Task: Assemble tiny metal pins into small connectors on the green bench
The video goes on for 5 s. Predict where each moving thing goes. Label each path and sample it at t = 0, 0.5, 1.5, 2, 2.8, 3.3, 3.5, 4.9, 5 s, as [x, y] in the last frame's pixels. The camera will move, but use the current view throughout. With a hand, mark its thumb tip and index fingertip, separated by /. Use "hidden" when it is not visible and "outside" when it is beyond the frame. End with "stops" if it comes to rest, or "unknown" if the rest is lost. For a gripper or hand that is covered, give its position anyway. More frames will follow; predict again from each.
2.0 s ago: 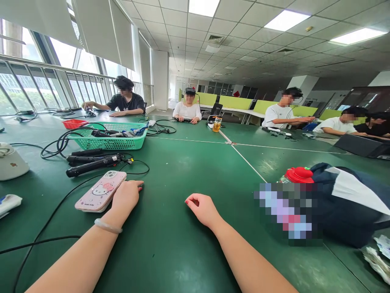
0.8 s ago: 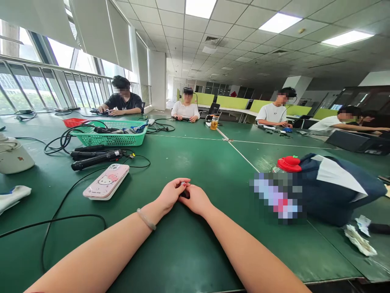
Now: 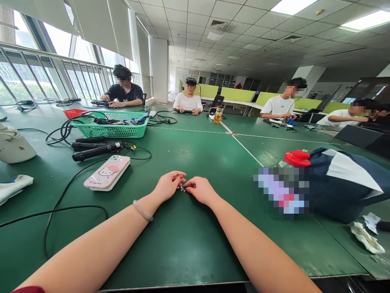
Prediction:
small metal and blue connector: [182, 185] [183, 178] [185, 177] [180, 174] [177, 173] [178, 172] [181, 175] [184, 175] [184, 175]
right hand: [186, 189]/[183, 187] [188, 181]/[187, 183] [190, 177]/[189, 181] [185, 183]/[186, 185] [183, 187]/[182, 191] [187, 180]/[183, 179] [188, 178]/[182, 178] [189, 175]/[185, 176] [189, 175]/[185, 176]

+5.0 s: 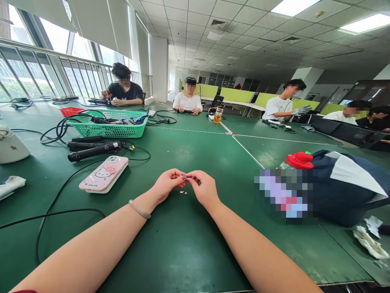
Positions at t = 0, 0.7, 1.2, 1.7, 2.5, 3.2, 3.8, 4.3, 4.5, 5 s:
small metal and blue connector: [185, 177] [181, 173] [182, 175] [186, 179] [180, 170] [184, 174] [184, 175] [185, 179] stops
tiny metal pin: [185, 193] [185, 193] [185, 193] [185, 193] [185, 193] [185, 193] [185, 193] [191, 180] hidden hidden
left hand: [187, 176]/[185, 176] [183, 172]/[181, 171] [186, 175]/[184, 172] [190, 184]/[189, 178] [180, 169]/[182, 167] [186, 175]/[186, 171] [187, 178]/[185, 173] [188, 183]/[186, 177] stops
right hand: [189, 177]/[185, 177] [184, 191]/[183, 192] [193, 185]/[192, 189] [191, 179]/[189, 182] [184, 191]/[185, 189] [187, 193]/[186, 193] [190, 189]/[188, 191] [198, 179]/[197, 183] [197, 176]/[195, 180] [195, 176]/[192, 180]

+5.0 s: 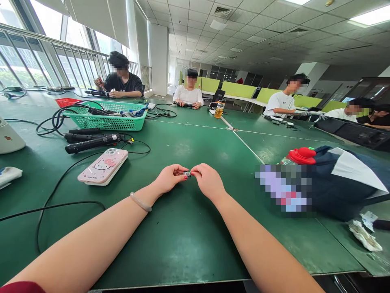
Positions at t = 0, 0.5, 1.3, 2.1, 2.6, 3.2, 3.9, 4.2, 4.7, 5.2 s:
left hand: [189, 179]/[188, 173] [188, 177]/[187, 171] [188, 177]/[187, 171] [190, 180]/[188, 175] [190, 180]/[189, 174] [185, 168]/[185, 167] [137, 167]/[140, 167] [143, 166]/[144, 164] [146, 162]/[143, 162] [173, 168]/[176, 170]
right hand: [195, 172]/[192, 175] [200, 177]/[199, 180] [197, 178]/[198, 182] [192, 174]/[189, 178] [190, 175]/[191, 178] [192, 172]/[190, 175] [192, 176]/[190, 175] [192, 176]/[190, 175] [192, 177]/[190, 176] [186, 185]/[186, 179]

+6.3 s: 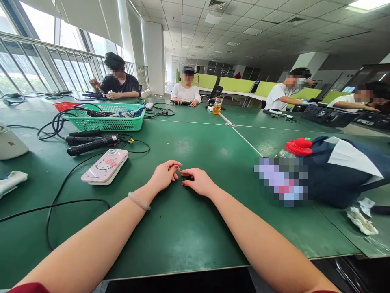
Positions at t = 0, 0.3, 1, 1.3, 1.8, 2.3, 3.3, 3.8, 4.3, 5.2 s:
small metal and blue connector: [176, 167] [177, 165] [184, 172] [184, 172] [184, 172] [183, 173] [182, 173] [181, 172] [180, 171] [182, 174]
left hand: [177, 166]/[181, 166] [178, 168]/[181, 162] [184, 176]/[189, 167] [185, 176]/[189, 167] [186, 178]/[191, 168] [185, 177]/[191, 166] [184, 177]/[185, 173] [185, 178]/[187, 172] [180, 175]/[182, 170] [185, 178]/[186, 174]
right hand: [183, 183]/[179, 174] [183, 179]/[181, 179] [188, 172]/[186, 173] [188, 171]/[186, 173] [186, 171]/[186, 175] [187, 171]/[185, 176] [188, 172]/[187, 176] [187, 173]/[184, 176] [183, 184]/[189, 186] [189, 173]/[187, 177]

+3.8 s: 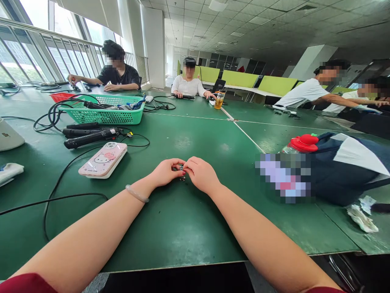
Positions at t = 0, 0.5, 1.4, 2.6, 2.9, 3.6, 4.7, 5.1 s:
right hand: [186, 168]/[184, 172] [182, 180]/[189, 181] [189, 168]/[187, 172] [188, 168]/[187, 170] [188, 169]/[187, 169] [188, 175]/[187, 177] [187, 167]/[186, 168] [190, 165]/[185, 166]

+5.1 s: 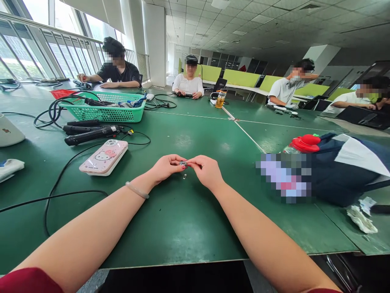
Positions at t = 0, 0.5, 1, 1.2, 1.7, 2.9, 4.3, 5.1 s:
left hand: [187, 167]/[186, 162] [183, 161]/[180, 157] [184, 165]/[183, 159] [186, 165]/[185, 161] [188, 167]/[187, 163] [186, 165]/[186, 160] [189, 173]/[187, 168] [187, 168]/[188, 163]
right hand: [191, 163]/[186, 165] [185, 169]/[182, 167] [190, 163]/[186, 163] [188, 163]/[185, 163] [192, 162]/[184, 162] [185, 173]/[183, 176] [191, 165]/[188, 168] [189, 166]/[189, 165]

